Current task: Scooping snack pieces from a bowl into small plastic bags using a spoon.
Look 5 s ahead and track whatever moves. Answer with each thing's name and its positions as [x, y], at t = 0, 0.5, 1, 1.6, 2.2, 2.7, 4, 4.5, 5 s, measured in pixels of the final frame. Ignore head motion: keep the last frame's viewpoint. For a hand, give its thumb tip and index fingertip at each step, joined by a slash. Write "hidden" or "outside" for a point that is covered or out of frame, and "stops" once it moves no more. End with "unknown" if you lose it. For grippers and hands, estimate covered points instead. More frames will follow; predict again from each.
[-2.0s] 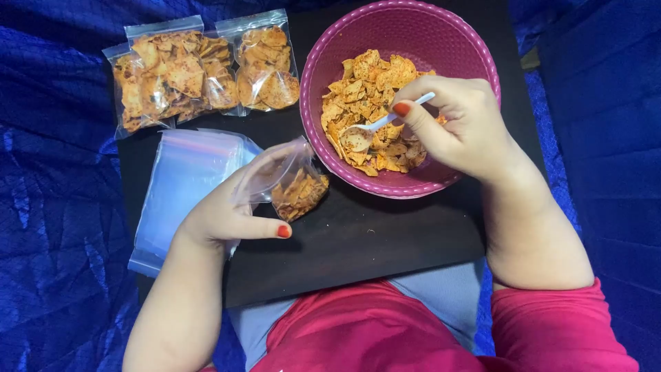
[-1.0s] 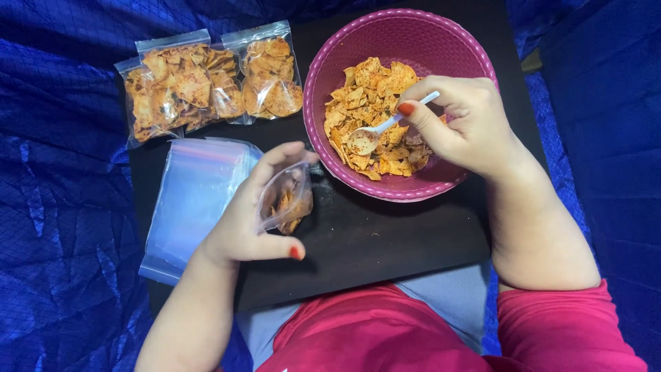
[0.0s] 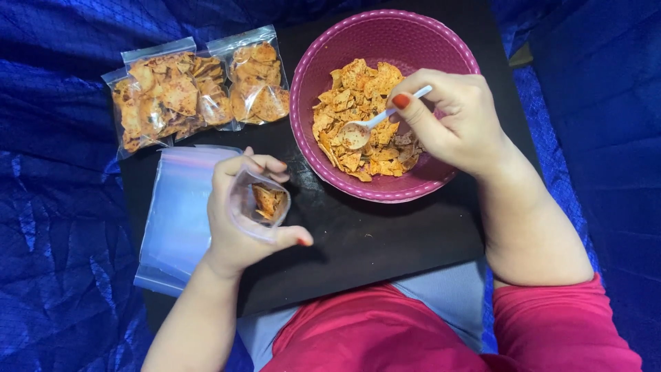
white plastic spoon: [378, 119] [368, 126] [372, 123] [373, 129] [391, 103] [384, 107] [371, 123] [374, 163] [320, 194]
small clear zip bag with snack chips: [260, 203] [290, 197] [291, 204] [293, 215] [294, 216] [288, 211] [304, 201] [309, 200] [306, 205]
left hand: [310, 245]/[258, 172] [334, 250]/[292, 164] [327, 255]/[296, 168] [322, 274]/[304, 182] [312, 280]/[307, 176] [304, 268]/[298, 177] [330, 257]/[300, 161] [339, 243]/[307, 162] [316, 252]/[308, 171]
right hand: [396, 95]/[394, 108] [384, 101]/[377, 119] [390, 97]/[379, 118] [386, 96]/[380, 119] [404, 86]/[406, 104] [419, 112]/[395, 105] [394, 118]/[383, 117] [399, 160]/[390, 156] [350, 190]/[361, 196]

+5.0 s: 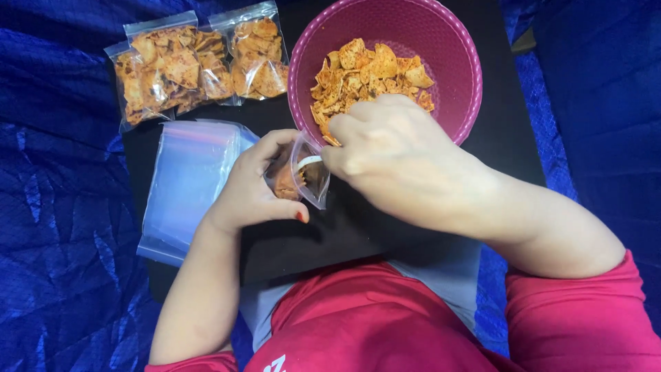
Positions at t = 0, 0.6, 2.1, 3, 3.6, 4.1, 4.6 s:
white plastic spoon: [313, 160] [317, 167] hidden [393, 75] [393, 50] [396, 63] [415, 49]
small clear zip bag with snack chips: [299, 174] [305, 177] [276, 193] [272, 179] [258, 166] [261, 159] [264, 162]
left hand: [309, 218]/[303, 141] [310, 222]/[301, 145] [262, 184]/[292, 132] [276, 193]/[280, 149] [175, 157]/[265, 125] [251, 182]/[277, 127] [255, 180]/[277, 132]
right hand: [341, 157]/[352, 163] [344, 167]/[348, 168] [289, 165]/[296, 174] [441, 79]/[422, 66] [432, 46]/[418, 46] [425, 62]/[418, 61] [448, 50]/[440, 54]

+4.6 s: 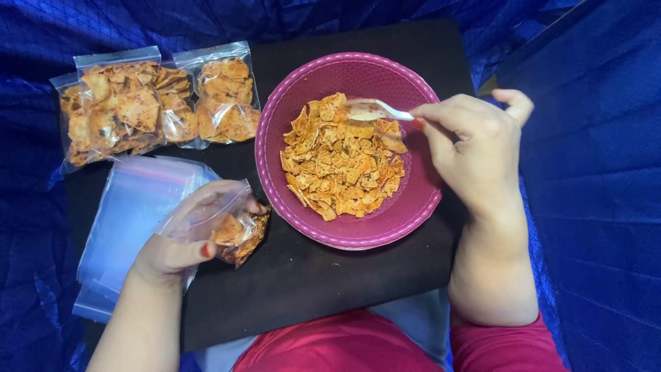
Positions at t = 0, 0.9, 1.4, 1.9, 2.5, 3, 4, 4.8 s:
white plastic spoon: [388, 112] [364, 167] [388, 196] [341, 169] [357, 143] [347, 132] [345, 172] [292, 175]
left hand: [213, 249]/[243, 188] [220, 244]/[248, 188] [223, 241]/[251, 183] [223, 242]/[252, 186] [223, 246]/[254, 193] [223, 247]/[238, 168] [232, 260]/[244, 179] [206, 287]/[246, 194]
right hand: [420, 116]/[413, 119] [394, 163]/[391, 170] [418, 194]/[425, 211] [371, 172]/[379, 180] [387, 150]/[380, 151] [389, 145]/[368, 140] [375, 169]/[364, 177] [325, 166]/[315, 166]

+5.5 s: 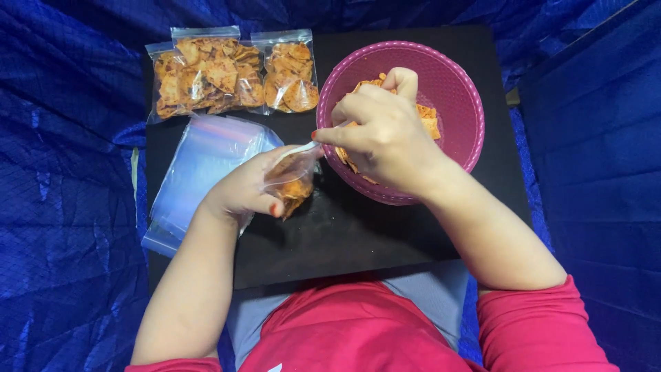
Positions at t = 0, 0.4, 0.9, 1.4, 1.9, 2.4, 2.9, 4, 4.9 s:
white plastic spoon: [306, 148] [331, 146] [391, 127] [394, 153] [411, 134] [378, 145] [365, 152] [362, 156] [456, 144]
small clear zip bag with snack chips: [291, 181] [301, 159] [312, 156] [321, 158] [325, 160] [326, 161] [326, 161] [328, 167] [325, 158]
left hand: [278, 211]/[318, 150] [305, 197]/[318, 142] [333, 178]/[334, 140] [347, 177]/[333, 138] [351, 177]/[333, 141] [351, 179]/[333, 139] [354, 177]/[336, 141] [354, 181]/[337, 144] [348, 191]/[337, 133]
right hand: [331, 121]/[316, 139] [356, 121]/[348, 143] [443, 131]/[416, 128] [439, 157]/[415, 157] [453, 141]/[443, 142] [414, 146]/[404, 150] [407, 150]/[392, 155] [408, 153]/[388, 158] [482, 147]/[476, 155]

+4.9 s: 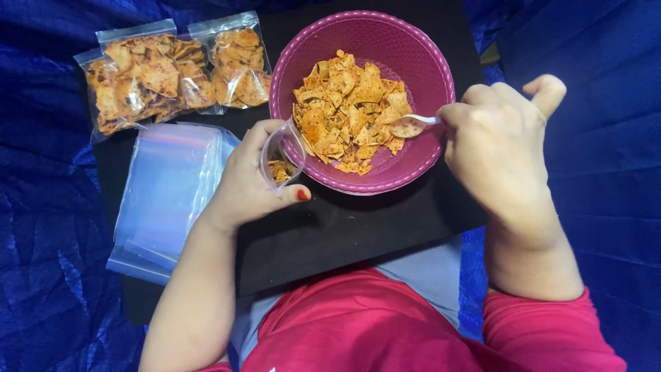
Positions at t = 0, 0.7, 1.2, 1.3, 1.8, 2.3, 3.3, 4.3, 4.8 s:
white plastic spoon: [424, 122] [394, 154] [405, 176] [404, 167] [327, 112] [362, 119] [385, 129] [388, 154] [365, 162]
small clear zip bag with snack chips: [282, 159] [279, 159] [275, 185] [261, 178] [264, 171] [261, 166] [271, 167] stops
left hand: [311, 191]/[293, 128] [304, 186]/[292, 137] [289, 218]/[290, 188] [275, 208]/[279, 173] [288, 199]/[286, 118] [285, 197]/[279, 142] [297, 204]/[292, 149] [291, 201]/[291, 149] [305, 204]/[296, 152]
right hand: [452, 122]/[448, 131] [418, 141]/[413, 147] [433, 164]/[422, 166] [433, 156]/[423, 156] [374, 97]/[355, 104] [420, 111]/[387, 110] [427, 129]/[428, 141] [421, 175]/[420, 167] [388, 162]/[384, 164]

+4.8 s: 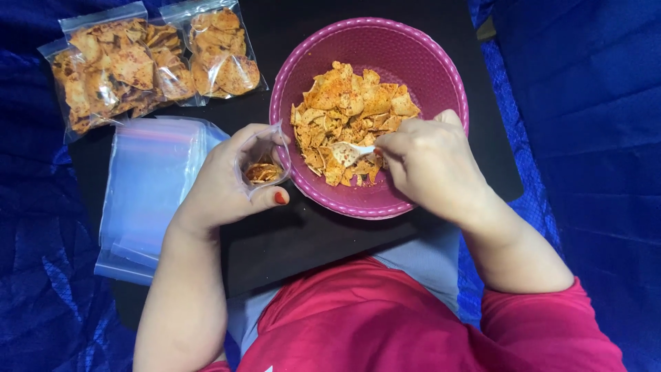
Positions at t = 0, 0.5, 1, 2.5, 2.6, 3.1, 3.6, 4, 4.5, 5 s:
white plastic spoon: [360, 151] [370, 142] [330, 139] [386, 155] stops
small clear zip bag with snack chips: [264, 163] [265, 166] [266, 171] [238, 267] [240, 239] [242, 225] [255, 212] [249, 208] [256, 218] [257, 205]
left hand: [299, 199]/[287, 144] [297, 202]/[287, 145] [292, 200]/[288, 143] [256, 317]/[231, 203] [278, 311]/[243, 204] [272, 257]/[263, 221] [267, 243]/[261, 217] [264, 238]/[241, 211] [273, 255]/[242, 201] [265, 257]/[226, 201]
right hand: [384, 151]/[380, 153] [399, 142]/[392, 138] [376, 137]/[364, 137] [281, 291]/[267, 238] [271, 266]/[266, 220] [278, 252]/[264, 219] [278, 244]/[275, 226] [275, 243]/[274, 226] [276, 242]/[261, 211] [263, 247]/[256, 222]

